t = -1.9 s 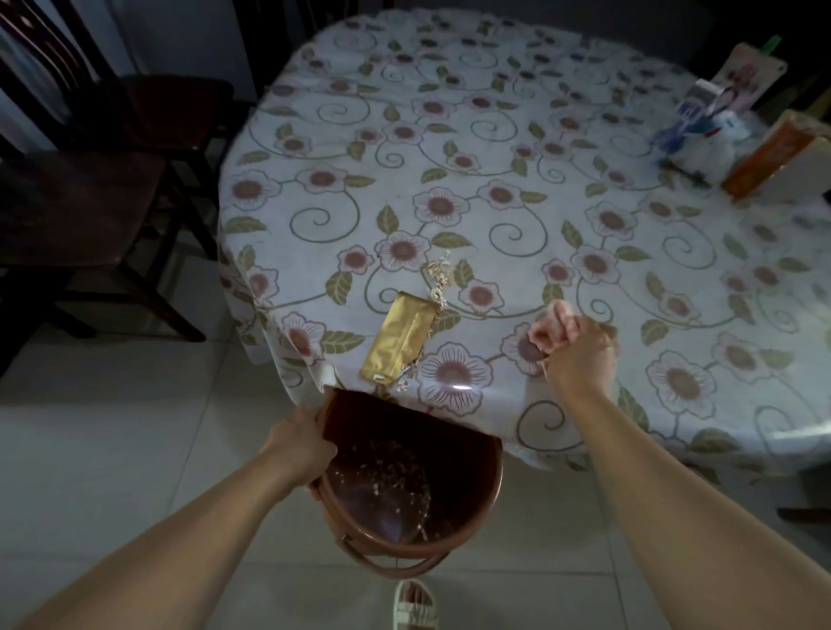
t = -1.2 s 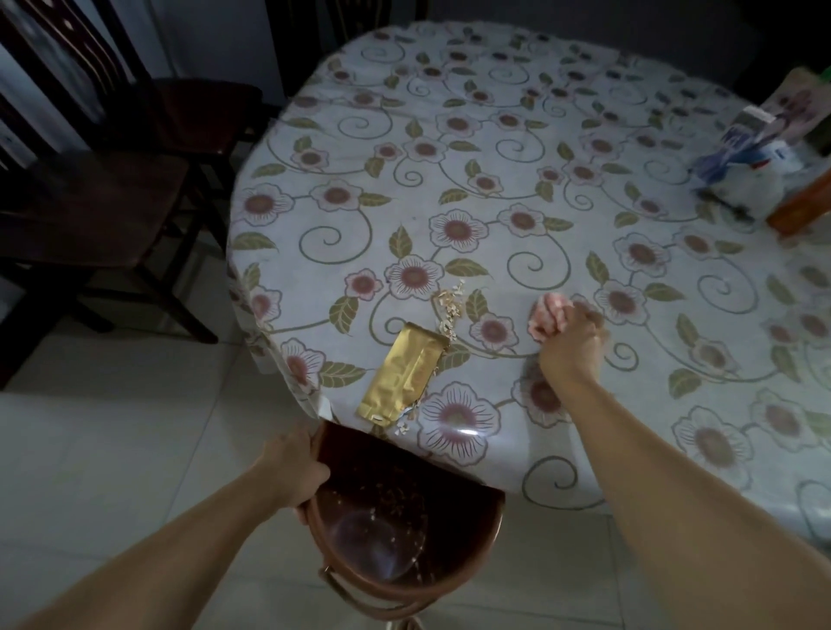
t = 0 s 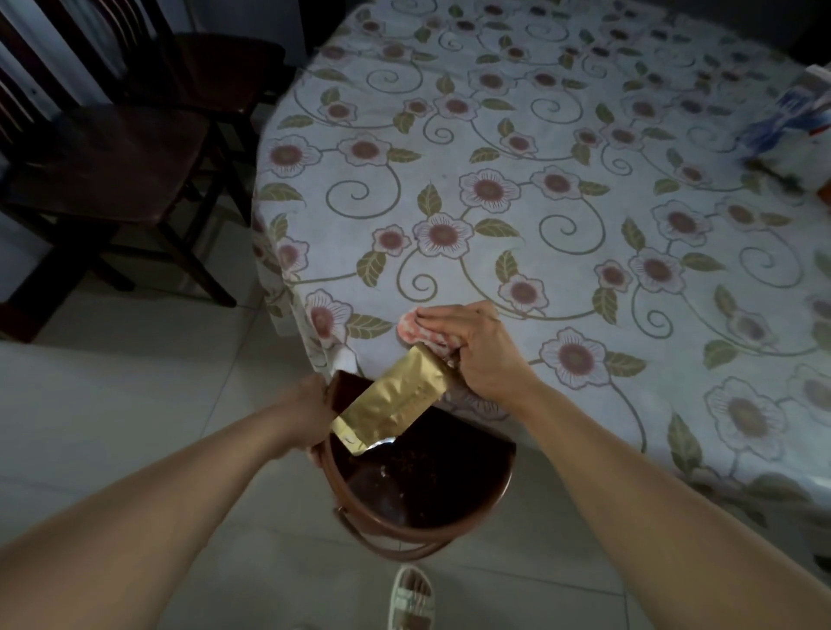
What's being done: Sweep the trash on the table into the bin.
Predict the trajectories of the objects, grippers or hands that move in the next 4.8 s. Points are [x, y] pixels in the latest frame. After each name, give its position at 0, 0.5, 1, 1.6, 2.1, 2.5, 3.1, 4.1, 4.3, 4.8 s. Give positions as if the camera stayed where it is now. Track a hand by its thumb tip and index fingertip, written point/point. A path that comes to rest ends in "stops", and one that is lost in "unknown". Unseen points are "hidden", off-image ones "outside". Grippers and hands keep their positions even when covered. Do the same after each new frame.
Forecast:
brown plastic bin: [418, 457] [401, 470] [399, 465] [409, 468] [406, 473] [399, 482] [417, 463] [420, 456] [415, 446] [393, 434]
pink cleaning cloth: [423, 330] [424, 361] [427, 369] [497, 386] [563, 402] [389, 401] [500, 353] [518, 252] [497, 211] [386, 181]
gold foil wrapper: [392, 399] [381, 423] hidden hidden hidden hidden hidden hidden hidden hidden
left hand: [336, 408]/[336, 410] [321, 420]/[318, 419] [310, 429]/[318, 416] [321, 437]/[326, 420] [316, 440]/[328, 425] [316, 442]/[323, 426] [323, 429]/[337, 427] [335, 415]/[336, 400] [335, 415]/[335, 401] [331, 413]/[329, 397]
right hand: [465, 341]/[421, 316] [466, 377]/[426, 342] [452, 373]/[429, 341] [416, 476]/[407, 466] [577, 417]/[590, 394] [403, 434]/[384, 420] [522, 375]/[524, 347] [516, 261]/[546, 231] [497, 225]/[524, 194] [393, 196]/[391, 158]

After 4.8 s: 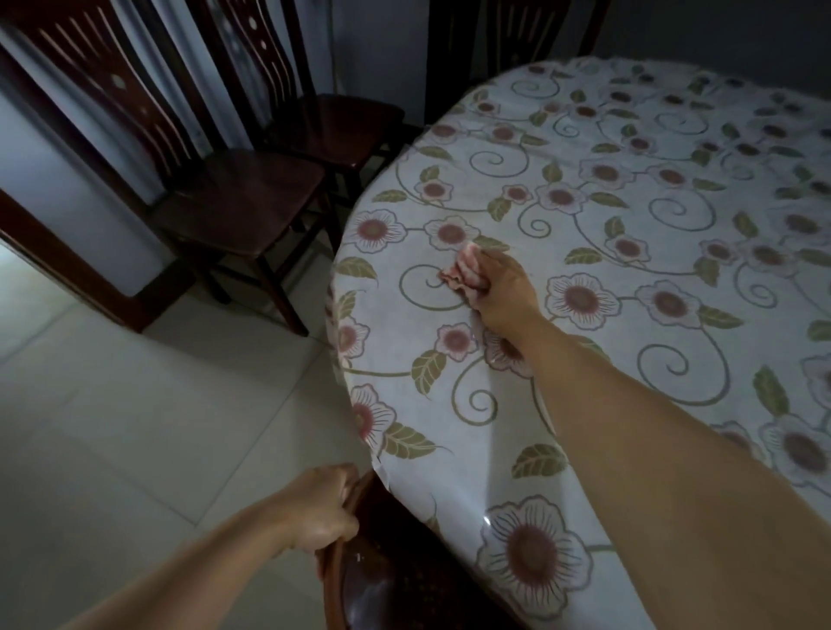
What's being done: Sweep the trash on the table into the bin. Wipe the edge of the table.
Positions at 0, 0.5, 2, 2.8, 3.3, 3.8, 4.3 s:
brown plastic bin: [409, 578] [426, 611] outside [265, 624] [274, 592] [274, 592] [286, 564]
pink cleaning cloth: [466, 270] [463, 357] outside [272, 629] [285, 590] [269, 609] [214, 627]
left hand: [346, 528]/[350, 507] [346, 536]/[349, 519] outside outside [223, 629]/[218, 619] outside/[213, 624] [185, 627]/[204, 588]
right hand: [471, 288]/[476, 247] [489, 365]/[466, 329] outside [285, 617]/[293, 619] [273, 593]/[279, 601] [281, 601]/[280, 610] [245, 617]/[233, 616]

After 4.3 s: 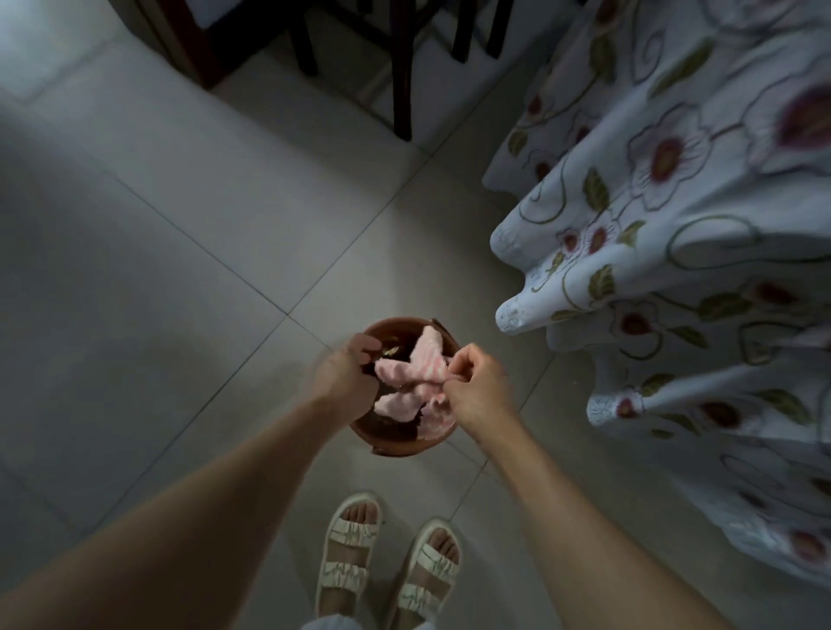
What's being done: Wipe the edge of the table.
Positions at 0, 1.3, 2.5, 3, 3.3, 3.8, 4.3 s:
pink cleaning cloth: [418, 383] hidden outside hidden hidden hidden hidden

